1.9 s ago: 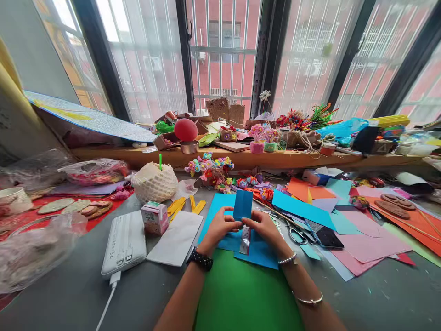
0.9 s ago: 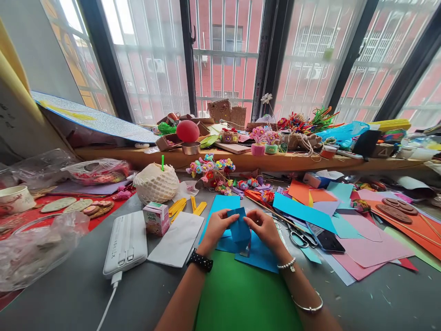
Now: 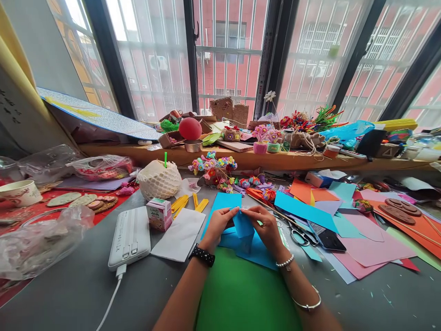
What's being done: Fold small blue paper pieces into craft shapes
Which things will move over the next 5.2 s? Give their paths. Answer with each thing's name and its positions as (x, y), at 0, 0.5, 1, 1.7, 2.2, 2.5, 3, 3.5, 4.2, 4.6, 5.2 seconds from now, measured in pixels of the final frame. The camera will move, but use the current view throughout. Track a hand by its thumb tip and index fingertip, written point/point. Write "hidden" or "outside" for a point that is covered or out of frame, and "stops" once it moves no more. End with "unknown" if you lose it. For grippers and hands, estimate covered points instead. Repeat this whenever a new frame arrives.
small blue folded paper: (243, 224) (242, 223) (245, 230) (245, 230) (239, 231) (239, 231) (238, 229) (238, 230) (242, 203) (240, 202) (245, 203)
left hand: (241, 208)/(237, 216) (242, 213)/(240, 212) (249, 221)/(242, 208) (251, 224)/(244, 210) (246, 220)/(238, 207) (245, 219)/(236, 206) (244, 217)/(235, 205) (246, 223)/(239, 208) (242, 212)/(231, 201) (236, 207)/(224, 196) (242, 213)/(227, 198)
right hand: (249, 216)/(240, 210) (249, 217)/(240, 210) (247, 214)/(246, 218) (247, 214)/(247, 220) (247, 213)/(248, 221) (246, 214)/(248, 223) (246, 216)/(248, 224) (247, 216)/(251, 223) (246, 215)/(249, 219) (254, 212)/(250, 203) (248, 220)/(245, 218)

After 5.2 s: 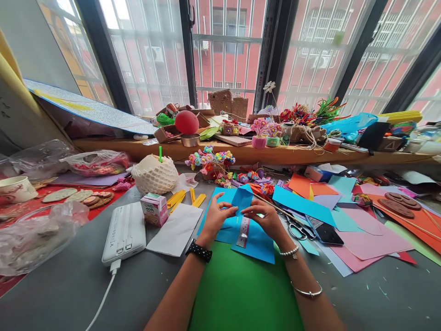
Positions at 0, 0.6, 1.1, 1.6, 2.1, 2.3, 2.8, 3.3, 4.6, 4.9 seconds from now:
small blue folded paper: (242, 198) (242, 199) (239, 199) (239, 203) (236, 205) (232, 202) (230, 202) (231, 203) (234, 206) (229, 204)
left hand: (239, 208)/(225, 193) (241, 209)/(230, 196) (243, 214)/(231, 198) (243, 217)/(232, 201) (243, 213)/(229, 198) (241, 209)/(226, 196) (241, 209)/(232, 201) (242, 211)/(234, 202) (244, 212)/(238, 204) (240, 207)/(234, 200)
right hand: (245, 215)/(242, 213) (245, 211)/(244, 212) (244, 211)/(245, 207) (243, 212)/(246, 219) (243, 211)/(245, 218) (240, 214)/(241, 219) (240, 214)/(242, 222) (243, 211)/(244, 215) (248, 206)/(248, 215) (241, 214)/(242, 218)

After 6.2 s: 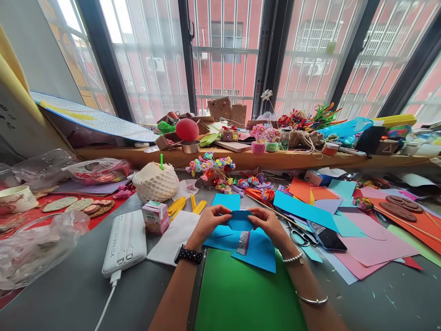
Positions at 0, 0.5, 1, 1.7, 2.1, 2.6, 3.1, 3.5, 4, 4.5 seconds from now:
left hand: (234, 216)/(231, 214) (235, 217)/(236, 214) (238, 216)/(237, 217) (240, 218)/(238, 218) (238, 215)/(237, 217) (239, 214)/(237, 217) (240, 217)/(240, 219) (237, 213)/(234, 218) (234, 209)/(231, 215) (241, 218)/(239, 220)

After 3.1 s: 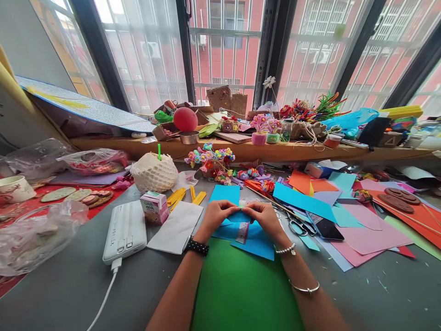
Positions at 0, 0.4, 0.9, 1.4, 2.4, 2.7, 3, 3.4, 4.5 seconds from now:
left hand: (240, 208)/(239, 210) (236, 204)/(234, 209) (233, 200)/(230, 206) (240, 209)/(238, 211) (246, 219)/(239, 203) (243, 211)/(235, 197) (239, 209)/(235, 204) stops
right hand: (244, 209)/(244, 213) (247, 205)/(246, 208) (249, 203)/(248, 207) (246, 208)/(245, 211) (243, 208)/(246, 213) (246, 207)/(247, 209) (246, 209)/(246, 209) (247, 208)/(243, 204) (245, 207)/(243, 210)

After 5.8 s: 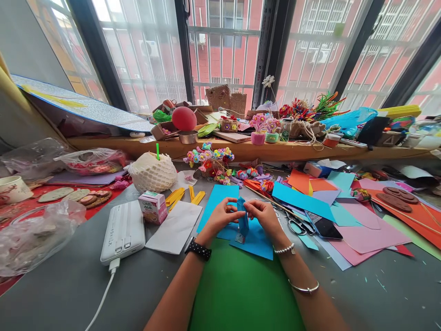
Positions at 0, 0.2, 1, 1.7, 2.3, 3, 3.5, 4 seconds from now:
small blue folded paper: (243, 217) (242, 217) (241, 220) (235, 209) stops
left hand: (246, 213)/(238, 202) (247, 214)/(239, 202) (245, 218)/(241, 201) (239, 206)/(228, 195) stops
right hand: (245, 205)/(243, 209) (244, 205)/(243, 209) (244, 207)/(244, 212) (240, 212)/(242, 218) (241, 211)/(240, 218) stops

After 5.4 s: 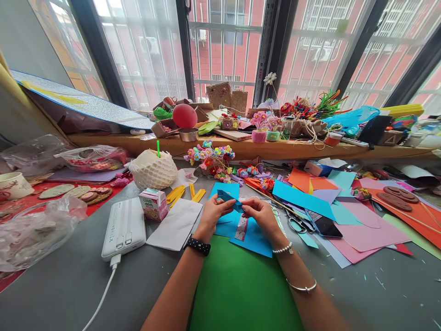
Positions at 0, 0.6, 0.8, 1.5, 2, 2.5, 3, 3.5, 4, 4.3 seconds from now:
small blue folded paper: (231, 200) (234, 204) (234, 204) (241, 218) (235, 218) (235, 214) (237, 207) stops
left hand: (238, 201)/(230, 196) (239, 204)/(226, 193) (239, 204)/(228, 194) (245, 210)/(239, 198) (244, 211)/(236, 197) (241, 211)/(233, 199) (236, 204)/(229, 197) (242, 207)/(237, 207) (238, 205)/(235, 205) (236, 207)/(234, 206)
right hand: (243, 207)/(240, 205) (241, 210)/(242, 214) (241, 212)/(243, 216) (245, 203)/(248, 211) (243, 205)/(250, 213) (243, 204)/(246, 209) (245, 201)/(247, 207) (244, 202)/(245, 207) stops

